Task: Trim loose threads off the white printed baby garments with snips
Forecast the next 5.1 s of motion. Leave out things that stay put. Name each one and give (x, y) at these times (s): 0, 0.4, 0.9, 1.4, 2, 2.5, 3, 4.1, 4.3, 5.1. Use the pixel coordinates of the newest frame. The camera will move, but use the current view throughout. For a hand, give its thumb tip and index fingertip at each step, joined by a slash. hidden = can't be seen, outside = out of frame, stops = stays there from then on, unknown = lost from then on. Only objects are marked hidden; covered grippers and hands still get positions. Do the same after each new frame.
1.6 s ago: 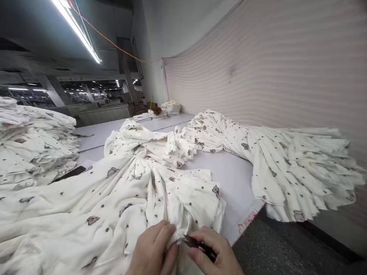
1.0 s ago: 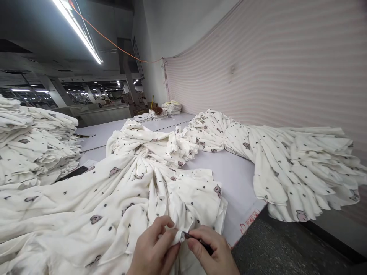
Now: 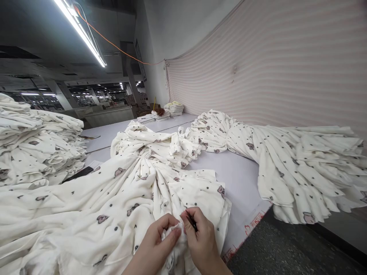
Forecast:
black thread snips: (192, 222) (195, 232) (198, 230) (216, 222) (206, 230) (199, 247) (195, 244) (192, 218) (192, 228) (192, 230)
left hand: (181, 227)/(180, 233) (178, 223)/(179, 224) (177, 223)/(179, 224) (160, 207)/(162, 199) (172, 223)/(175, 228) (165, 242)/(167, 244) (168, 240)/(168, 243) (175, 224)/(176, 233) (171, 216)/(172, 229) (171, 217)/(173, 224)
right hand: (185, 216)/(183, 219) (185, 230)/(181, 225) (190, 224)/(185, 224) (212, 217)/(208, 210) (201, 227)/(196, 223) (190, 248)/(185, 243) (187, 246)/(183, 243) (188, 219)/(186, 219) (180, 223)/(180, 218) (181, 228)/(180, 227)

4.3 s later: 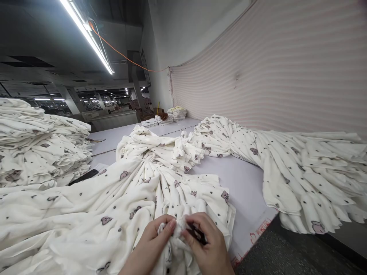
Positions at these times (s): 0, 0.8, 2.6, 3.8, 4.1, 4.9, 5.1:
black thread snips: (197, 232) (197, 234) (226, 206) (225, 200) (219, 207) (222, 196) (233, 197)
bundle of white printed baby garments: (151, 212) (150, 212) (150, 222) (175, 193) (172, 192) (173, 188) (170, 192)
left hand: (176, 219)/(176, 233) (175, 220)/(177, 227) (119, 201)/(121, 194) (213, 201)/(215, 205) (208, 197)/(209, 200) (201, 189)/(202, 195) unknown
right hand: (185, 227)/(184, 222) (185, 231)/(184, 231) (219, 202)/(217, 198) (219, 196)/(216, 197) (214, 206)/(211, 201) (218, 194)/(216, 201) (227, 194)/(227, 193)

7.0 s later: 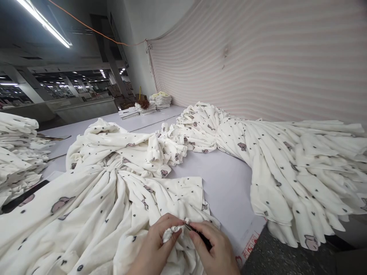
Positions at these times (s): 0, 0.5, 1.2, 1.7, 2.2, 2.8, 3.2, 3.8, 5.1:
black thread snips: (200, 236) (194, 233) (196, 239) (210, 225) (216, 231) (204, 245) (209, 242) (191, 245) (199, 244)
bundle of white printed baby garments: (127, 222) (127, 224) (126, 223) (128, 221) (128, 221) (128, 229) (127, 232) (125, 229) (125, 230)
left hand: (181, 229)/(187, 227) (179, 221)/(179, 228) (179, 226)/(181, 226) (151, 201)/(152, 201) unknown
right hand: (192, 232)/(186, 225) (185, 234)/(187, 223) (189, 237)/(184, 225) (201, 222)/(199, 223) (212, 227)/(210, 228) (197, 241)/(198, 228) (204, 239)/(203, 238) (186, 239)/(178, 236) (191, 237)/(187, 233)

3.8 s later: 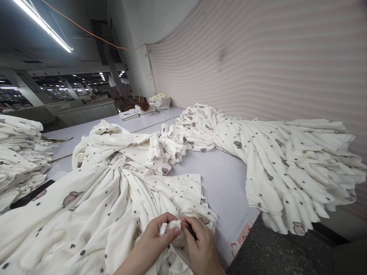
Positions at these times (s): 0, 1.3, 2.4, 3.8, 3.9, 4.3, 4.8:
black thread snips: (190, 230) (197, 229) (220, 231) (202, 240) (202, 242) (199, 242) (198, 241)
left hand: (180, 225)/(180, 225) (182, 220)/(182, 225) (180, 239)/(187, 239) (177, 231)/(184, 230) stops
right hand: (185, 225)/(179, 222) (191, 224)/(186, 221) (214, 225)/(212, 226) (194, 241)/(187, 238) (194, 243)/(188, 235) (191, 243)/(186, 242) (191, 245)/(186, 242)

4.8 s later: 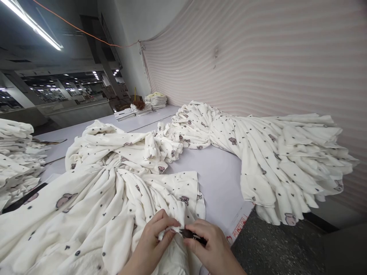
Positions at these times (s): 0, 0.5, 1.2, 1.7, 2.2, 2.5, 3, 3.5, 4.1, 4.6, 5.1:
black thread snips: (193, 236) (192, 227) (189, 215) (190, 226) (204, 220) (207, 230) (197, 238) (188, 238) (192, 235) (186, 236) (189, 233)
bundle of white printed baby garments: (127, 217) (126, 217) (125, 216) (126, 216) (128, 223) (127, 217) (124, 223) stops
left hand: (173, 227)/(180, 228) (176, 224)/(179, 229) (176, 219)/(180, 220) (175, 217)/(180, 221) (140, 207)/(138, 208) (169, 230)/(169, 241) (170, 232)/(171, 236) (169, 229)/(175, 230) (167, 226)/(168, 232) (170, 229)/(171, 229) (171, 230)/(175, 227)
right hand: (186, 240)/(182, 237) (186, 224)/(184, 226) (181, 214)/(180, 220) (181, 221)/(178, 220) (203, 221)/(202, 222) (205, 231)/(202, 233) (188, 232)/(187, 237) (182, 235)/(177, 231) (183, 229)/(181, 234) (180, 232)/(176, 227) (182, 229)/(177, 229)

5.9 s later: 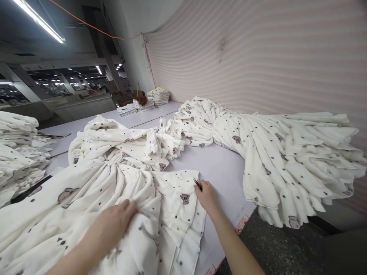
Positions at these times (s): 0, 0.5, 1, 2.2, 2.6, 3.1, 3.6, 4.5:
black thread snips: (198, 185) (194, 195) (194, 190) (175, 202) (177, 202) (174, 201) (182, 208) hidden
bundle of white printed baby garments: (127, 212) (129, 197) (125, 192) (120, 198) (119, 200) (117, 200) stops
left hand: (128, 212)/(134, 209) (179, 192)/(178, 191) (167, 197)/(164, 199) (165, 197)/(168, 200) (162, 194)/(164, 196) (163, 195)/(164, 195) (161, 207)/(169, 202) (163, 204)/(167, 204)
right hand: (195, 182)/(196, 181) (186, 195)/(186, 196) (192, 190)/(191, 179) (171, 199)/(165, 199) (171, 200)/(170, 194) (168, 198)/(166, 196) (174, 207)/(171, 205) unknown

